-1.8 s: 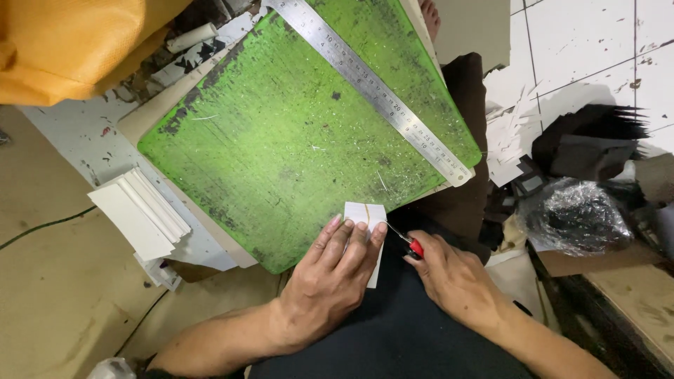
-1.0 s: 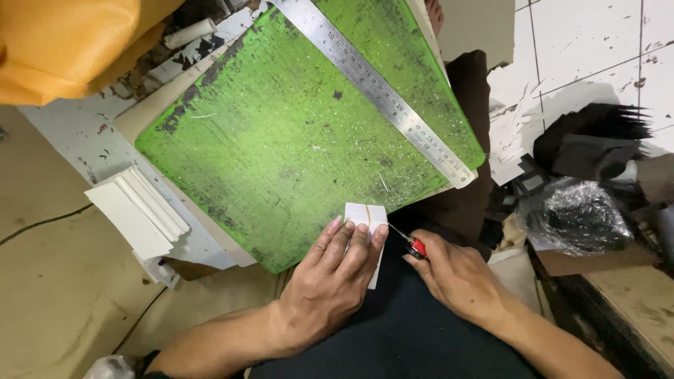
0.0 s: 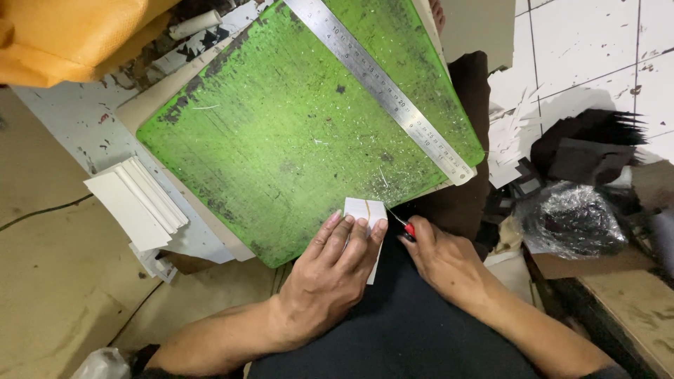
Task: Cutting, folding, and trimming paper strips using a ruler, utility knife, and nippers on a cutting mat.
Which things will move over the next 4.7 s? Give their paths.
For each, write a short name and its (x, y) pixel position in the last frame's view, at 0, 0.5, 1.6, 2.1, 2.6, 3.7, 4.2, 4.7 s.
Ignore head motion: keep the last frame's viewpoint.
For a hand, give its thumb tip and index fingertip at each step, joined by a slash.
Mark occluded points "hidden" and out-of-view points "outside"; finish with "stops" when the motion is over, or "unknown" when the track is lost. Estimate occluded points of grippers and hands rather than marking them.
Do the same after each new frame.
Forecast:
red utility knife: (409, 230) (429, 232) (419, 239) (423, 238) (423, 238) (421, 236) (415, 225) (420, 227)
right hand: (404, 244)/(410, 226) (422, 249)/(427, 224) (415, 247)/(422, 224) (416, 251)/(419, 224) (418, 251)/(419, 224) (414, 252)/(415, 226) (413, 240)/(416, 219) (414, 243)/(420, 227)

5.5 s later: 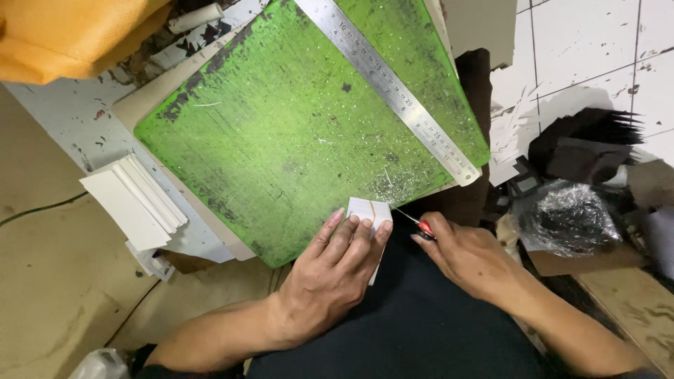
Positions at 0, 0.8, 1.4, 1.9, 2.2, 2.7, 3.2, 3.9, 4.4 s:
red utility knife: (424, 227) (403, 255) (403, 256) (400, 253) (398, 242) (403, 235) (397, 237) (416, 244) (414, 249)
right hand: (420, 247)/(426, 228) (392, 267)/(405, 241) (391, 267)/(404, 245) (389, 265)/(404, 241) (389, 256)/(402, 233) (390, 248)/(403, 226) (388, 248)/(401, 228) (408, 257)/(417, 233) (406, 259)/(413, 237)

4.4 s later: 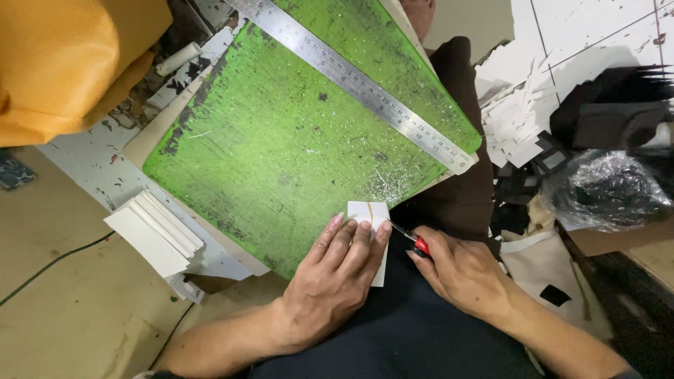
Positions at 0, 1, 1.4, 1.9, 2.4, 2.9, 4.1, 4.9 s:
red utility knife: (421, 245) (421, 236) (412, 226) (415, 226) (417, 226) (414, 229) (432, 229) (422, 222)
right hand: (415, 256)/(419, 233) (413, 252)/(416, 225) (408, 238)/(414, 220) (412, 241)/(418, 223) (414, 241)/(417, 222) (414, 241)/(415, 220) (431, 243)/(426, 219) (423, 232)/(426, 218)

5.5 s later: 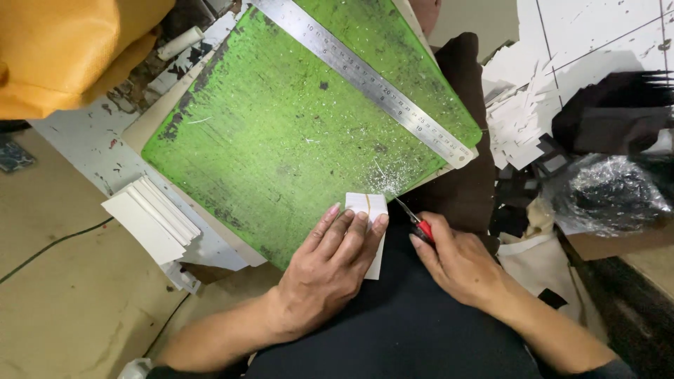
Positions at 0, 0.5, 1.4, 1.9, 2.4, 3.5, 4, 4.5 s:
red utility knife: (423, 228) (414, 241) (412, 233) (410, 233) (406, 227) (423, 218) (418, 215) (417, 214)
right hand: (417, 243)/(421, 218) (404, 256)/(411, 229) (403, 247)/(411, 222) (402, 246)/(408, 223) (399, 243)/(407, 219) (418, 234)/(420, 216) (420, 229)/(417, 209) (420, 228)/(419, 210)

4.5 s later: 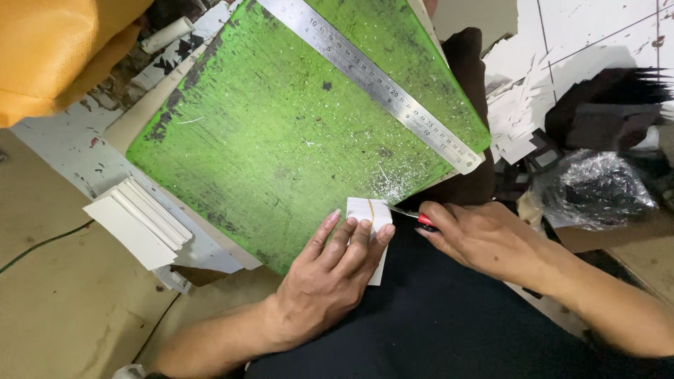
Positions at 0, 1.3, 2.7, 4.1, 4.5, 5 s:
red utility knife: (424, 220) (404, 236) (415, 229) (420, 221) (419, 223) (432, 220)
right hand: (427, 234)/(427, 217) (393, 250)/(402, 223) (411, 247)/(417, 225) (421, 236)/(426, 221) (419, 238)/(423, 222) (429, 239)/(430, 221)

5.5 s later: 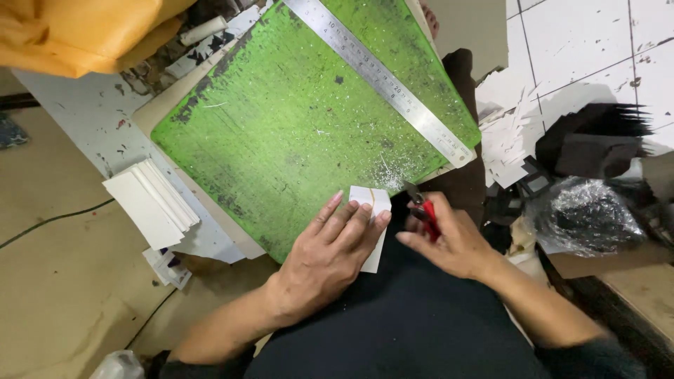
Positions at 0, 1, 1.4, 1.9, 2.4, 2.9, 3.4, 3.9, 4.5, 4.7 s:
rubber-banded stack of white paper strips: (371, 208) (346, 263) (345, 273) (348, 265) (360, 227) (362, 213) stops
red utility knife: (427, 215) (407, 246) (404, 249) (401, 245) (401, 224) (418, 226) stops
left hand: (365, 244)/(385, 217) (345, 293)/(331, 246) (346, 301)/(332, 251) (353, 282)/(344, 233) (369, 249)/(374, 230) (361, 242)/(370, 215) (362, 239)/(381, 211) stops
right hand: (402, 238)/(414, 213) (376, 276)/(390, 236) (372, 285)/(389, 243) (368, 276)/(385, 233) (363, 250)/(383, 214) (410, 241)/(410, 216) stops

